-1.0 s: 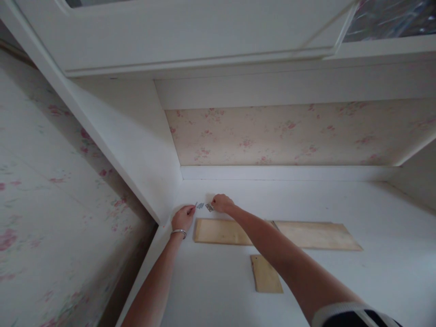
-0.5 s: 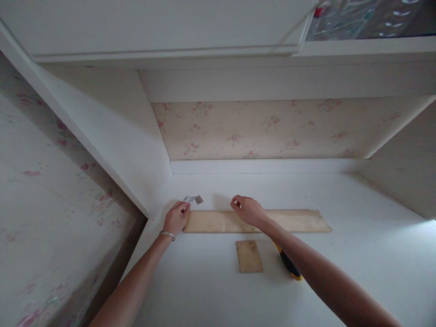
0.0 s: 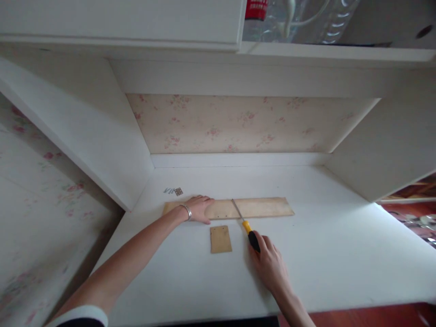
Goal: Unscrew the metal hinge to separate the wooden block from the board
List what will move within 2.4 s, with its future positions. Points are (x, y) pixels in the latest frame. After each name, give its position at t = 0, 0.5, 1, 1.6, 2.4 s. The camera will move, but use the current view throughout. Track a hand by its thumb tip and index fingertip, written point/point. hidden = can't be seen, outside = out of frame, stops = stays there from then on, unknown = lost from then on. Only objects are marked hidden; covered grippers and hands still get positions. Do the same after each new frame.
long wooden board: (229, 209) (225, 187) (197, 170) stops
small wooden block: (221, 239) (221, 239) (221, 239) (221, 239) (194, 183)
yellow and black screwdriver: (247, 227) (268, 227) (257, 224) (244, 214) (209, 193)
left hand: (208, 225)/(216, 205) (205, 198)/(214, 182) (186, 174)/(191, 167) (223, 233)/(228, 223) (192, 192)/(200, 189)
right hand: (252, 246)/(253, 232) (275, 244)/(271, 235) (264, 238)/(262, 230) (248, 228)/(247, 219) (209, 203)/(212, 201)

